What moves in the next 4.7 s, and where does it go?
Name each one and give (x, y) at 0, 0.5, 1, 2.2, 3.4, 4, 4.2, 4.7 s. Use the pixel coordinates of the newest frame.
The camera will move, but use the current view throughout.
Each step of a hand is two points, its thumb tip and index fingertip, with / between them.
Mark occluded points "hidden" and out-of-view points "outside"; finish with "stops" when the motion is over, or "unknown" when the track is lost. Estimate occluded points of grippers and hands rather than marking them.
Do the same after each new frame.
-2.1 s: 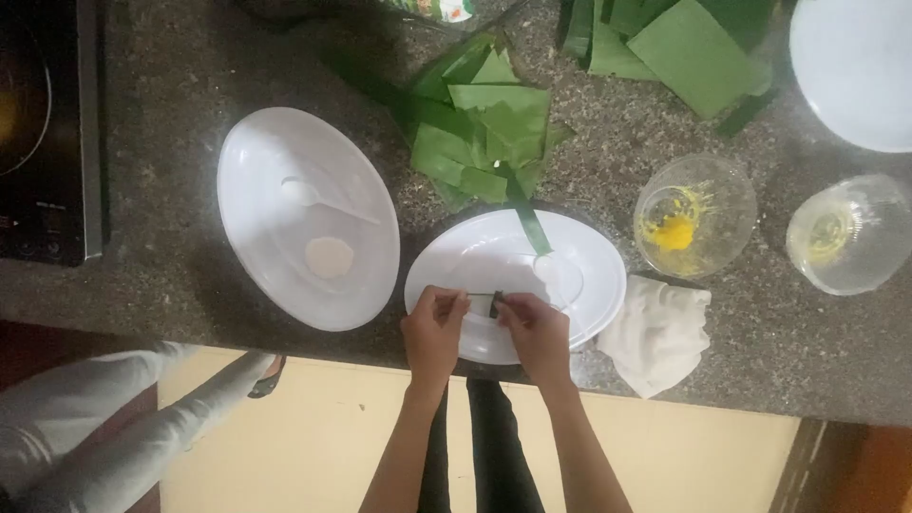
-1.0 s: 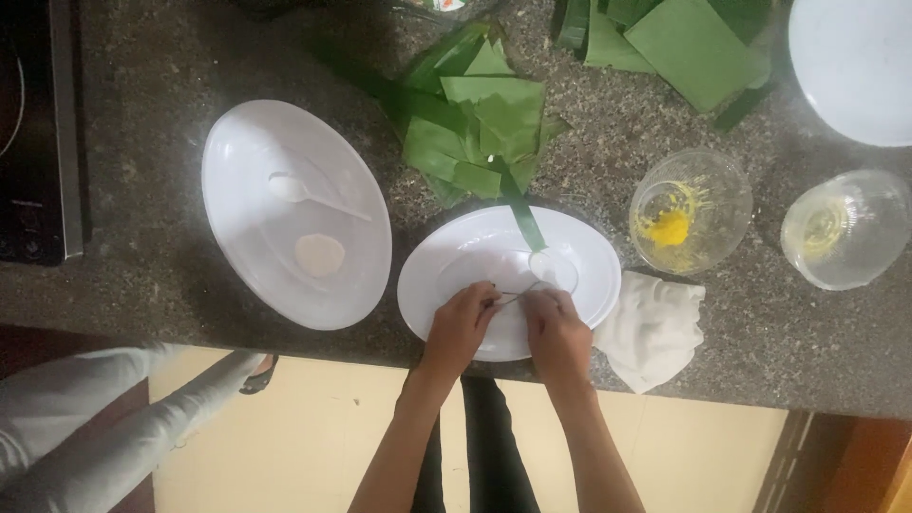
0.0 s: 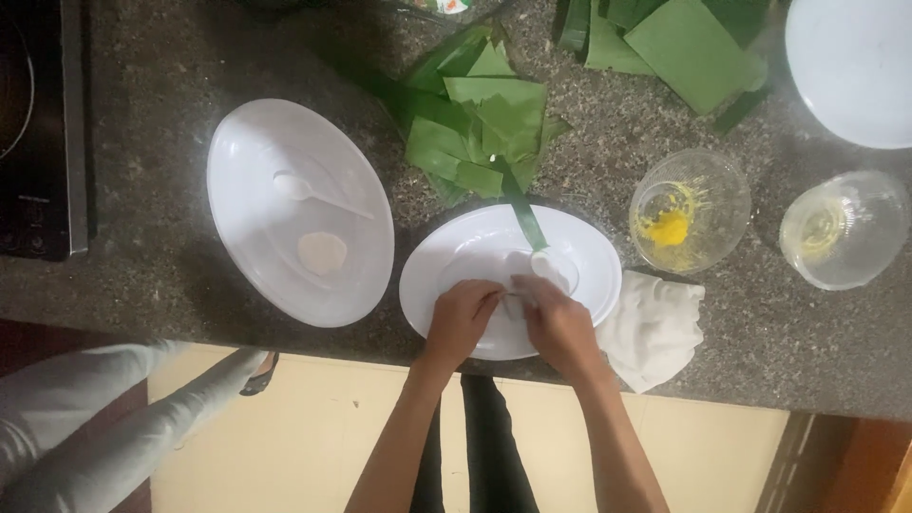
left hand: (499, 292)/(505, 285) (497, 287)/(501, 291) (494, 292)/(499, 295) (485, 280)/(491, 282) stops
right hand: (532, 302)/(518, 284) (506, 300)/(505, 296) (502, 296)/(504, 292) (515, 296)/(506, 292) (510, 305)/(503, 297) (502, 296)/(501, 290) (505, 296)/(502, 289) (511, 299)/(502, 294)

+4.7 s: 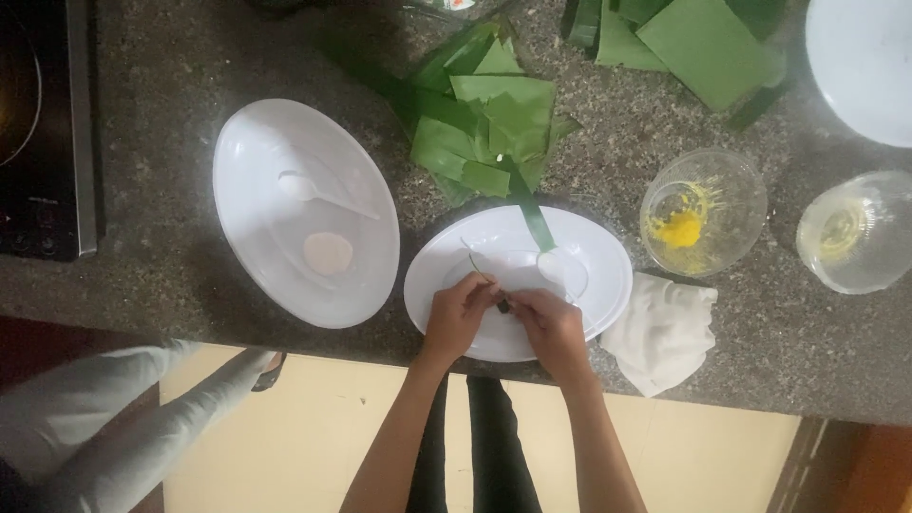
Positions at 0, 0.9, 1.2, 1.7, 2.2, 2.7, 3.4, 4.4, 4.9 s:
left hand: (495, 282)/(498, 290) (501, 286)/(503, 295) (502, 290)/(503, 301) (502, 300)/(507, 301) (496, 299)/(502, 300) (494, 294)/(497, 296) (495, 293)/(498, 298) (498, 300)/(501, 299) (495, 302)/(503, 300)

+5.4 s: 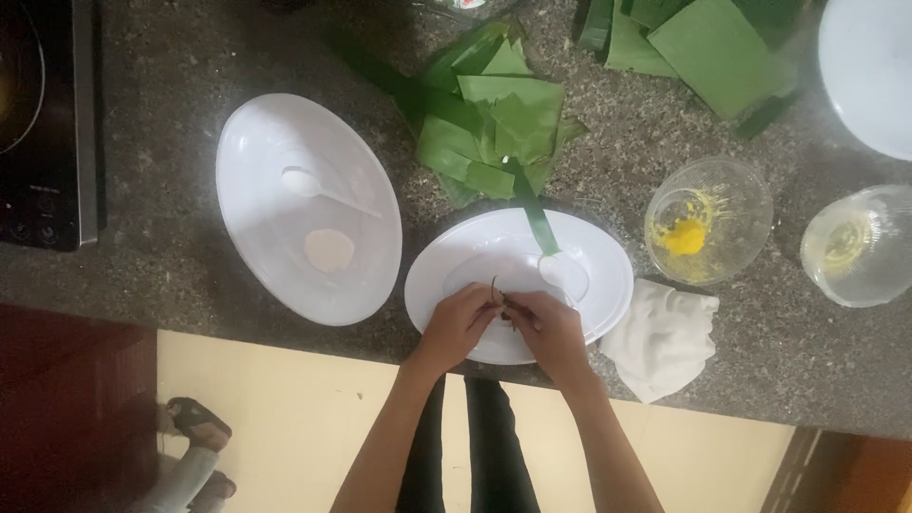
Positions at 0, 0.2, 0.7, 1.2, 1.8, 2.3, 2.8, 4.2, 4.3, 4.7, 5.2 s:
left hand: (496, 305)/(502, 301) (497, 306)/(504, 303) (496, 304)/(503, 300) (494, 297)/(499, 295) (494, 299)/(501, 298) (497, 305)/(501, 302) (498, 309)/(502, 305) (499, 312)/(505, 308) (501, 314)/(503, 311) (494, 305)/(492, 308) (478, 302)/(474, 303)
right hand: (512, 311)/(508, 298) (514, 304)/(511, 299) (517, 304)/(515, 298) (530, 307)/(526, 303) (515, 304)/(508, 295) (512, 306)/(513, 301) (515, 307)/(516, 298) (536, 318)/(536, 319) (540, 319)/(541, 320) (564, 319)/(560, 319) (557, 331)/(550, 328)

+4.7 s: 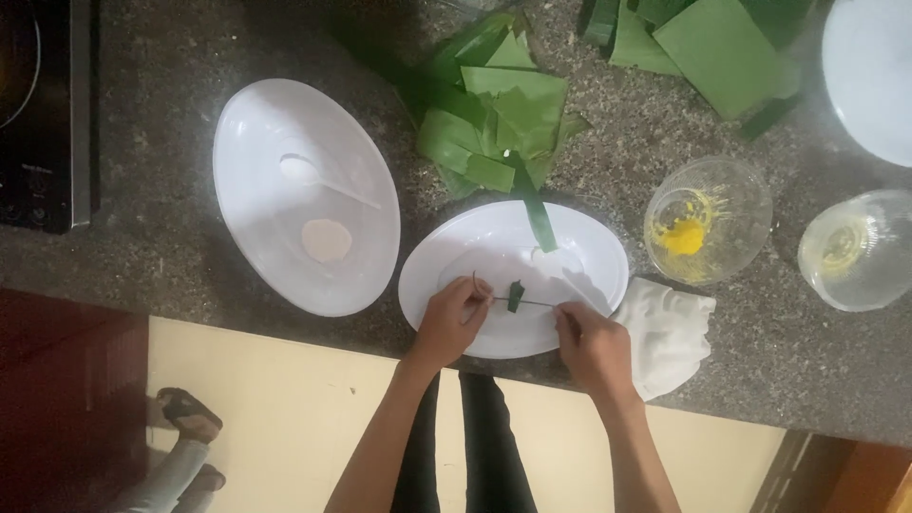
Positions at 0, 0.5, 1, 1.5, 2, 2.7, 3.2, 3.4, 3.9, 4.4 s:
small banana leaf parcel with thin leaf tie: (514, 296) (509, 305) (496, 305) (490, 301) (377, 233) (297, 143) stops
small banana leaf piece: (490, 172) (490, 172) (490, 172) (490, 172) (490, 172) (490, 172) (490, 172) (496, 176) (475, 282) (493, 296)
white plastic spoon: (560, 272) (560, 272) (560, 272) (560, 272) (560, 272) (560, 272) (560, 272) (560, 272) (565, 280) (539, 309)
left hand: (492, 300)/(490, 302) (476, 296)/(472, 297) (495, 323)/(486, 299) (481, 310)/(471, 294) (366, 244)/(342, 236) (293, 172)/(288, 151) (478, 178)/(496, 153) (477, 174)/(483, 164) (462, 288)/(462, 271) (484, 285)/(484, 283)
right hand: (562, 316)/(558, 316) (554, 327)/(548, 324) (538, 332)/(533, 336) (530, 337)/(526, 339) (490, 327)/(493, 309) (473, 332)/(480, 305) (469, 328)/(482, 293) (479, 324)/(488, 290) (575, 300)/(567, 291) (557, 331)/(550, 326)

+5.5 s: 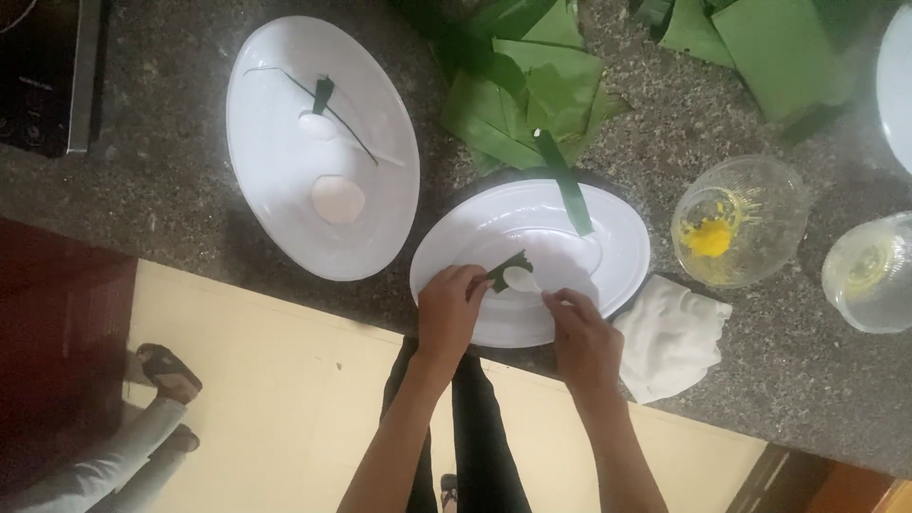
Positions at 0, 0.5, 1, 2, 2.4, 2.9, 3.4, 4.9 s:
white plastic spoon: (533, 288) (532, 289) (495, 277) (342, 215) (342, 222) (342, 219) (347, 224) (548, 298)
left hand: (489, 279)/(487, 272) (490, 280)/(489, 275) (473, 287)/(469, 285) (328, 229)/(321, 223) (331, 228)/(324, 217) (335, 231)/(325, 221) (330, 229)/(320, 227) (504, 287)/(505, 274)
right hand: (561, 308)/(545, 300) (559, 310)/(546, 305) (529, 305)/(516, 299) (387, 225)/(378, 224) (389, 234)/(375, 226) (383, 232)/(363, 222) (390, 242)/(364, 229) (556, 328)/(564, 298)

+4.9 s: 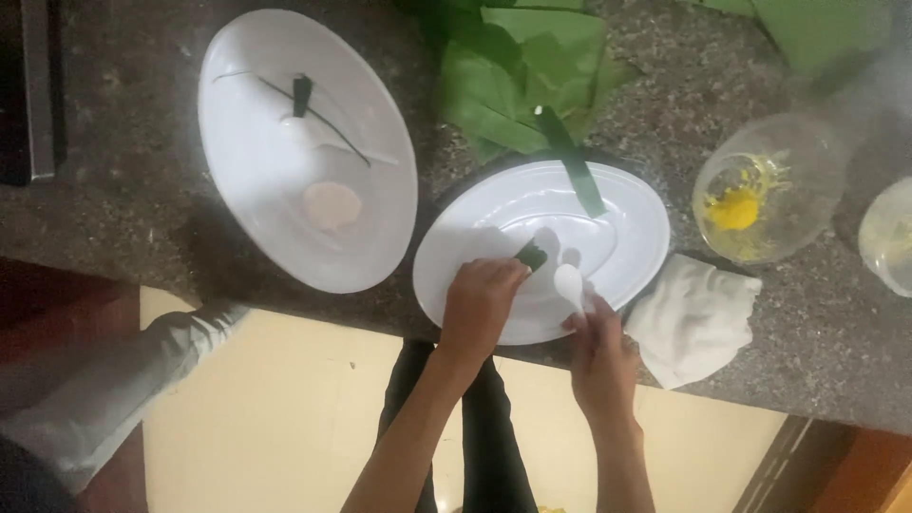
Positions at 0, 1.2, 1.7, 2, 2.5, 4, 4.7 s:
white plastic spoon: (573, 292) (558, 276) (538, 274) (534, 276) (548, 281) (541, 277) (540, 281)
right hand: (583, 323)/(589, 290) (565, 306)/(559, 272) (548, 302)/(539, 268) (547, 300)/(536, 276) (562, 307)/(551, 284) (562, 298)/(545, 280) (561, 303)/(544, 287)

